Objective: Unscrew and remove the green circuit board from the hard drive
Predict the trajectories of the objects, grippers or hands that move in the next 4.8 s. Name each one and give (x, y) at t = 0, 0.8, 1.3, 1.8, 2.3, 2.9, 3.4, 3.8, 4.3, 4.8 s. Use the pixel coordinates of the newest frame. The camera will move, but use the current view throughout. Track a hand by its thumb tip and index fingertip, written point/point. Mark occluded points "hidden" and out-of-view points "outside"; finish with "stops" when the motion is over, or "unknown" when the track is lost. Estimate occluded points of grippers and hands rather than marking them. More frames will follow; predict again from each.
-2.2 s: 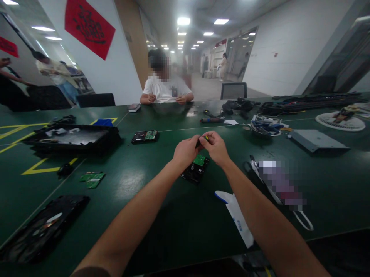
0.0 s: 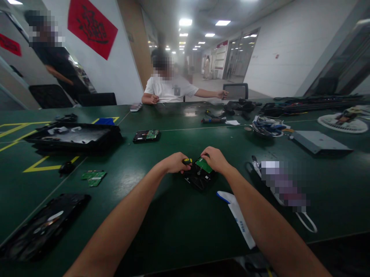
yellow and black screwdriver: (187, 161) (187, 161) (187, 161) (187, 161) (186, 160) (186, 159) (187, 161) (186, 162) (183, 150) (189, 132)
left hand: (190, 169)/(190, 168) (190, 168)/(190, 169) (190, 168)/(190, 169) (188, 168)/(188, 169) (186, 168)/(186, 169) (189, 168)/(189, 167) (188, 170)/(188, 169) (188, 171)/(188, 170) (189, 155)/(186, 155) (195, 134)/(192, 125)
right hand: (203, 155)/(202, 157) (205, 157)/(201, 157) (210, 153)/(206, 152) (200, 155)/(202, 155) (198, 161)/(201, 154) (196, 159)/(202, 155) (197, 158)/(200, 155) (195, 162)/(200, 156) stops

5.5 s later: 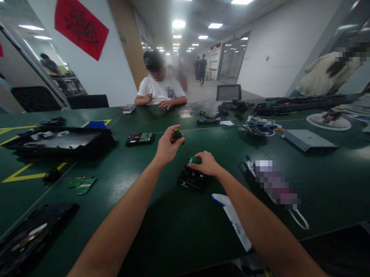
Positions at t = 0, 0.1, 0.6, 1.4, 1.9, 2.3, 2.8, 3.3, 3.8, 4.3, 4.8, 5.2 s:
yellow and black screwdriver: (179, 136) (179, 136) (179, 137) (181, 140) (182, 140) (183, 140) (182, 140) (185, 141) (187, 145) (190, 143) (186, 143) (184, 143)
left hand: (184, 140)/(180, 127) (184, 140)/(181, 127) (184, 140)/(180, 127) (185, 142)/(183, 129) (186, 143)/(184, 129) (186, 143)/(184, 130) (187, 143)/(185, 130) (189, 145)/(189, 131) (189, 136)/(191, 136) (194, 133)/(195, 135) (186, 133)/(189, 135) (184, 133)/(187, 135)

